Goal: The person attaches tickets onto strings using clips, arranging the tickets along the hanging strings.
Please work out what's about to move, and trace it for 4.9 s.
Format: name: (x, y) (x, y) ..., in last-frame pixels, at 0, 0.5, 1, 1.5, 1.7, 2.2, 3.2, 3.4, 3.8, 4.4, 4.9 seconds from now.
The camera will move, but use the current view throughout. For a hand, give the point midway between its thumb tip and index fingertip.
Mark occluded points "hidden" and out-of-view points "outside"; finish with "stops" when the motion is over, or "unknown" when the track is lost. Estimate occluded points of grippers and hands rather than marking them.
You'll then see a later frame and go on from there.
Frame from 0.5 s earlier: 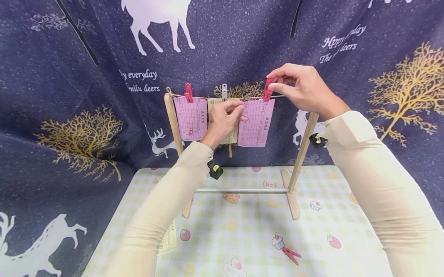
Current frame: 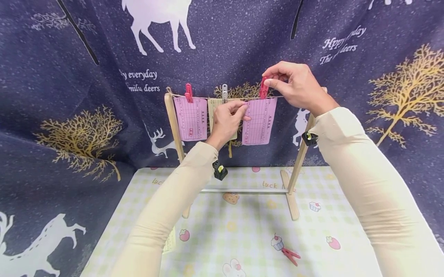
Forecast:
red plastic clip: (264, 88) (261, 92) (261, 94) stops
left hand: (248, 105) (247, 103) (247, 102) (242, 108) (237, 115) (225, 139) (202, 187) (198, 195) (191, 212) (173, 221) (155, 218)
right hand: (264, 78) (260, 84) (260, 87) (261, 89) (266, 89) (273, 139) (281, 204) (282, 212) (284, 228) (290, 243) (293, 253)

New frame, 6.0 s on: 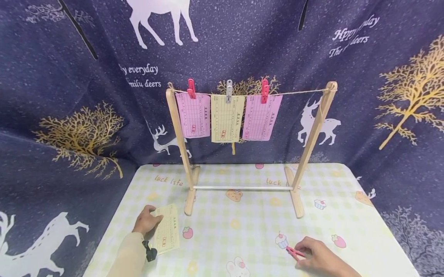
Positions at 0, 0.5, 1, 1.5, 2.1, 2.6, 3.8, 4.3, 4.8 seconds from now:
yellow paper ticket: (166, 229) (166, 235) (172, 237) (177, 232) (191, 224) (200, 221) (230, 171) (240, 157) (257, 143)
red plastic clip: (296, 253) (296, 255) (295, 253) (295, 249) (296, 237) (299, 232) (306, 192) (313, 170) (317, 149)
left hand: (155, 214) (155, 217) (156, 217) (159, 207) (172, 192) (182, 186) (210, 153) (222, 138) (240, 123)
right hand: (295, 260) (298, 263) (297, 260) (298, 254) (299, 239) (299, 233) (305, 192) (314, 172) (314, 147)

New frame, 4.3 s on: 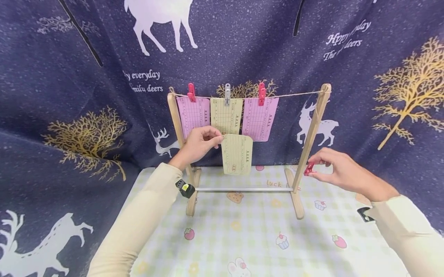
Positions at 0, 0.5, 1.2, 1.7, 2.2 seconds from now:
yellow paper ticket: (237, 155) (253, 142) (277, 128) (290, 124) (296, 121)
red plastic clip: (309, 168) (311, 148) (313, 110) (313, 91) (309, 83)
left hand: (221, 139) (238, 124) (265, 110) (279, 102) (286, 99)
right hand: (311, 171) (310, 146) (312, 107) (314, 86) (311, 77)

